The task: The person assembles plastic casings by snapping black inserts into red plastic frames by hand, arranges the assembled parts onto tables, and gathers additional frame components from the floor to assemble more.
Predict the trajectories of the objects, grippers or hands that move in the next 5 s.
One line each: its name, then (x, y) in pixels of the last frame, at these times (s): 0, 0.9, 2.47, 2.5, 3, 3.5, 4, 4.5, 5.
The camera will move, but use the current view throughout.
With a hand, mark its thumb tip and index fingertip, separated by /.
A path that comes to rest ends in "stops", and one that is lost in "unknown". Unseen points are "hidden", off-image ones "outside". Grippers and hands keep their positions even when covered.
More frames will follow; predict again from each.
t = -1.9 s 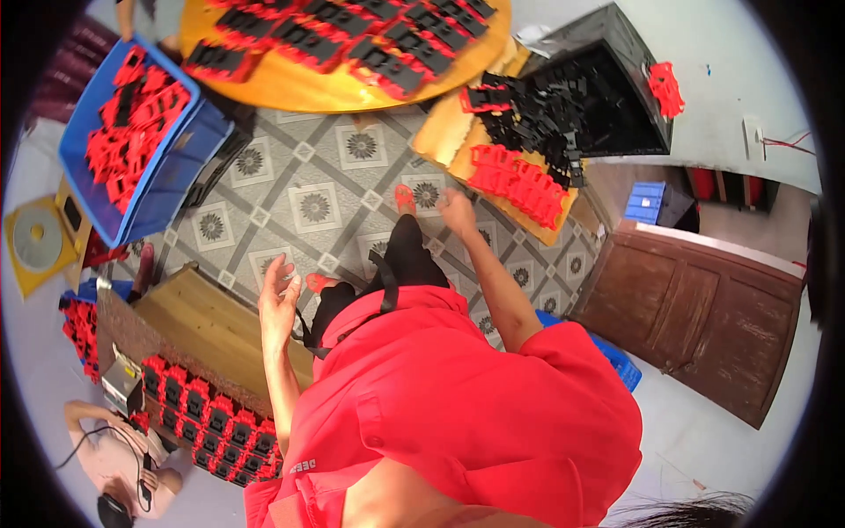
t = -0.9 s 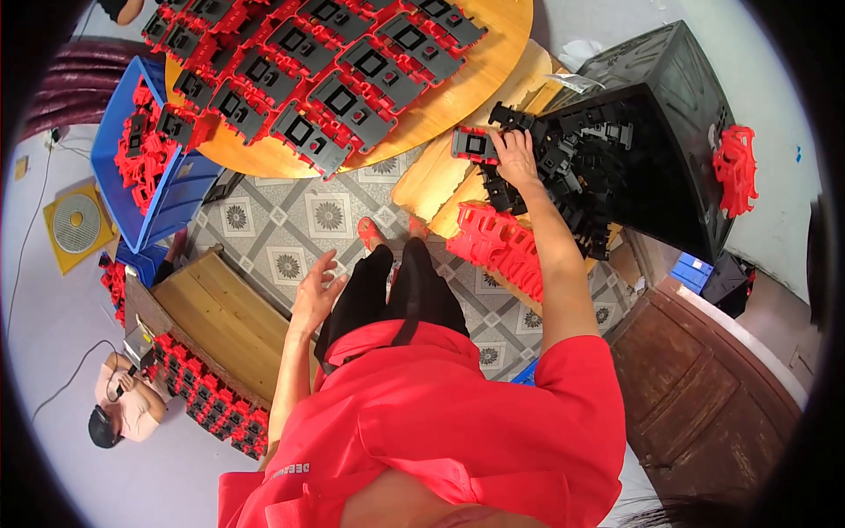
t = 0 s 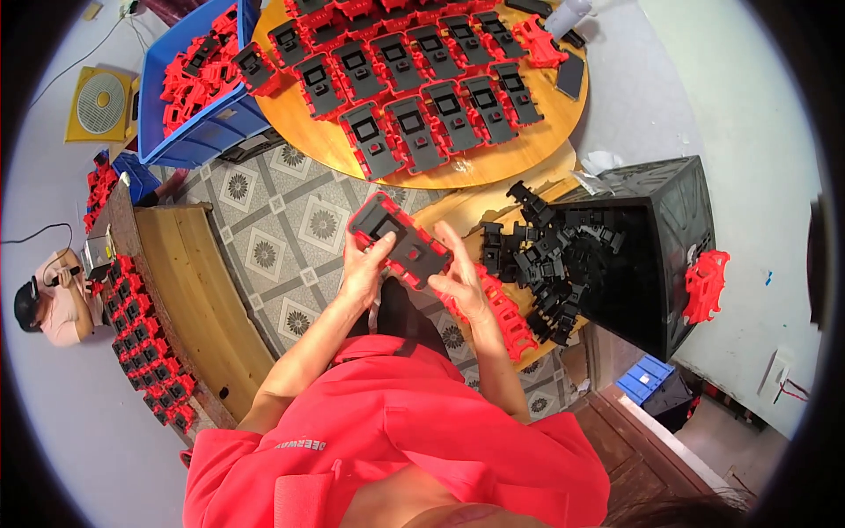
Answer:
assembled red and black casing: (399, 240) (552, 98) hidden hidden hidden (545, 88) stops
red plastic frame: hidden hidden (431, 262) (430, 263) (422, 283) (493, 293) (508, 287) (514, 269) (520, 280)
black plastic insert: hidden hidden (492, 252) (492, 252) (485, 235) (531, 269) (531, 282) (550, 289) (537, 285)
left hand: (392, 235)/(371, 213) (354, 227)/(352, 215) (441, 267)/(417, 244) (439, 267)/(413, 243) (408, 288)/(421, 269) (471, 305)/(500, 262) (497, 293)/(503, 252) (517, 282)/(500, 224) (521, 298)/(503, 223)
right hand: (423, 276)/(442, 224) (569, 115)/(566, 120) (468, 294)/(479, 288) (472, 292)/(483, 287) (495, 234)/(506, 216) (542, 271)/(545, 255) (547, 286)/(554, 273) (541, 313)/(558, 304) (530, 312)/(546, 304)

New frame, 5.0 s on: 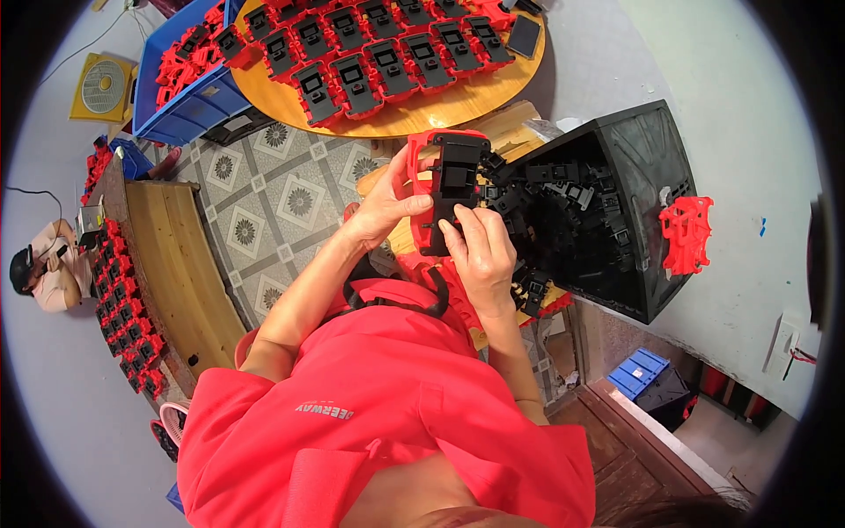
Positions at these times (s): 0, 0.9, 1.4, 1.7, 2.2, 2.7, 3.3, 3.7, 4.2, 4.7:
red plastic frame: (438, 190) (414, 184) (351, 158) (237, 140) (277, 105) (285, 115) (394, 184) (448, 167) stops
black plastic insert: (456, 193) (418, 184) (356, 159) (240, 140) (280, 105) (287, 116) (394, 184) (448, 167) stops
red plastic frame: hidden hidden hidden hidden hidden hidden (416, 253) (416, 253) (423, 256) (444, 250)
black plastic insert: (488, 160) (488, 160) (488, 160) (488, 160) (488, 160) (488, 160) (488, 160) (488, 160) (491, 157) (490, 222)
left hand: (431, 200)/(422, 140) (414, 168)/(390, 141) (372, 178)/(344, 147) (248, 146)/(243, 144) (290, 110)/(286, 110) (293, 125)/(279, 125) (396, 193)/(377, 183) (444, 178)/(409, 174) (421, 263)/(416, 224) (439, 233)/(428, 213)
right hand: (449, 222)/(462, 208) (458, 200)/(476, 164) (384, 204)/(399, 165) (372, 183)/(375, 166) (347, 164)/(361, 151) (365, 119)/(391, 123) (436, 270)/(467, 251) (469, 256)/(488, 243) (494, 166)/(499, 153) (493, 243)/(489, 224)

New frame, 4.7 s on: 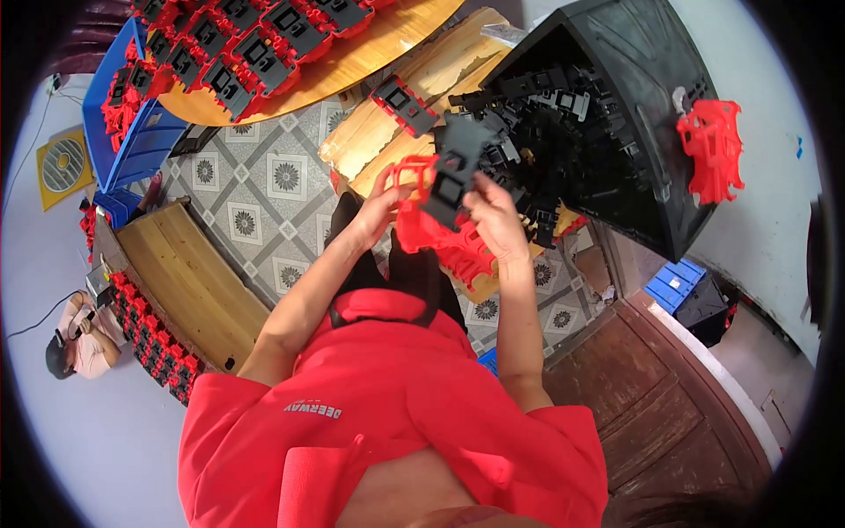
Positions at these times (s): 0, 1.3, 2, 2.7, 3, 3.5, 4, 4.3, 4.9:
red plastic frame: (404, 107) (404, 107) (404, 107) (404, 107) (404, 107) (404, 107) (404, 107) (408, 104) (418, 95)
black plastic insert: (404, 106) (404, 106) (404, 106) (404, 106) (404, 106) (404, 106) (404, 106) (408, 102) (418, 94)
red plastic frame: (420, 205) (422, 196) (413, 215) (368, 186) (385, 163) (395, 187) (386, 169) (393, 157) (388, 123)
black plastic insert: (456, 169) (435, 197) (412, 217) (368, 185) (385, 162) (395, 185) (386, 167) (393, 156) (388, 122)
left hand: (406, 191)/(394, 167) (399, 185)/(373, 137) (402, 187)/(387, 152) (371, 184)/(357, 180) (382, 157)/(360, 168) (452, 206)/(419, 185) (419, 209)/(402, 188) (402, 200)/(390, 187) (409, 166)/(395, 151)
right hand: (463, 194)/(456, 170) (440, 212)/(466, 207) (416, 172)/(424, 153) (409, 221)/(423, 200) (461, 247)/(486, 219) (443, 253)/(473, 214) (423, 152)/(453, 130) (423, 121)/(435, 109) (452, 188)/(464, 173)

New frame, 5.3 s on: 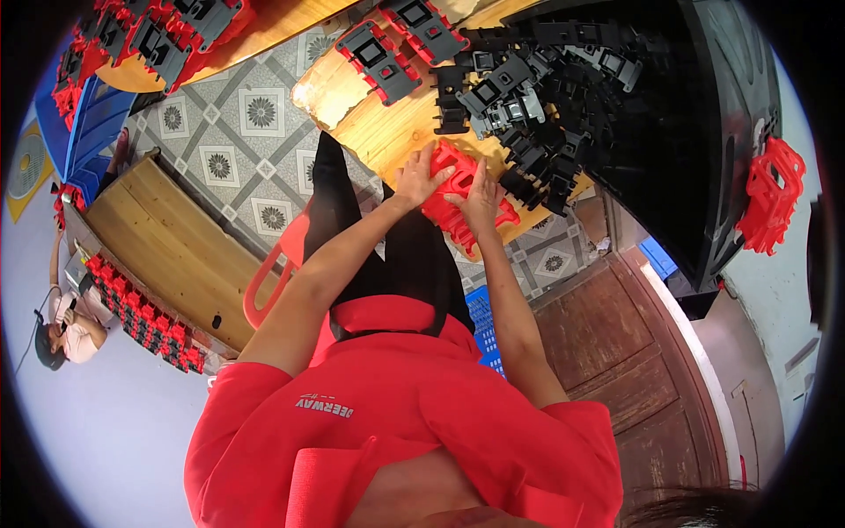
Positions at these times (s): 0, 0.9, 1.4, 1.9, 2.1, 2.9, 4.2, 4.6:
red plastic frame: (448, 178) (418, 195) (444, 182) (442, 202) (445, 227) (337, 112) (354, 97) (354, 97)
black plastic insert: (498, 86) (509, 96) (476, 186) (447, 197) (445, 222) (337, 110) (354, 96) (354, 96)
red plastic frame: hidden (459, 208) (459, 208) (459, 208) (459, 208) (459, 208) (422, 201) (420, 184)
black plastic insert: hidden hidden hidden hidden hidden hidden (505, 118) (511, 136)
left hand: (444, 165)/(427, 146) (361, 140)/(405, 139) (389, 130)/(416, 110) (428, 176)/(397, 101) (442, 191)/(426, 124) (337, 100)/(320, 95) (396, 151)/(411, 151) (402, 155)/(404, 139)
right hand: (445, 197)/(485, 156) (519, 83)/(519, 78) (479, 217)/(501, 209) (446, 222)/(476, 215) (465, 189)/(483, 153) (449, 123)/(463, 103) (515, 124)/(508, 101) (526, 156)/(529, 140)

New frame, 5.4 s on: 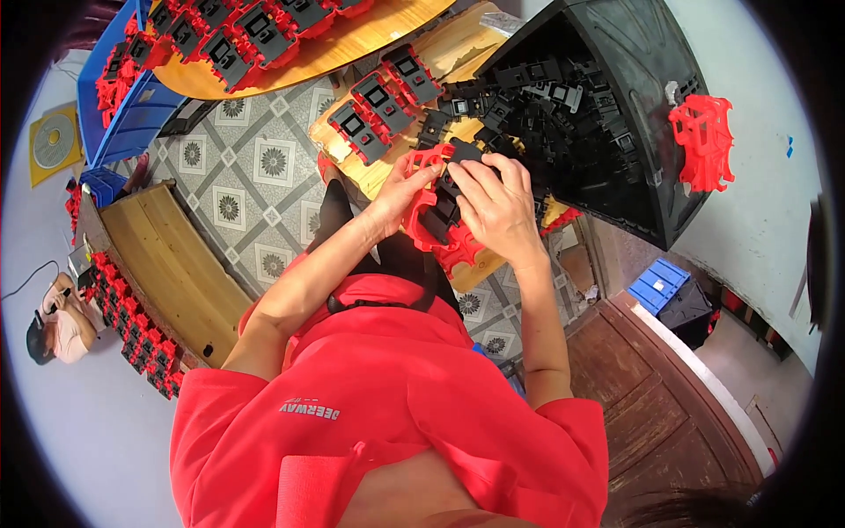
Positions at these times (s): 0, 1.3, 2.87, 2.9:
red plastic frame: (430, 198) (446, 176) (331, 152) (330, 153)
black plastic insert: (452, 189) (451, 175) (332, 153) (331, 154)
left hand: (437, 166)/(426, 154) (418, 153)/(416, 118) (338, 147)/(315, 150) (339, 147)/(313, 149)
right hand: (468, 195)/(459, 167) (452, 203)/(473, 192) (415, 100)/(434, 68) (414, 99)/(426, 65)

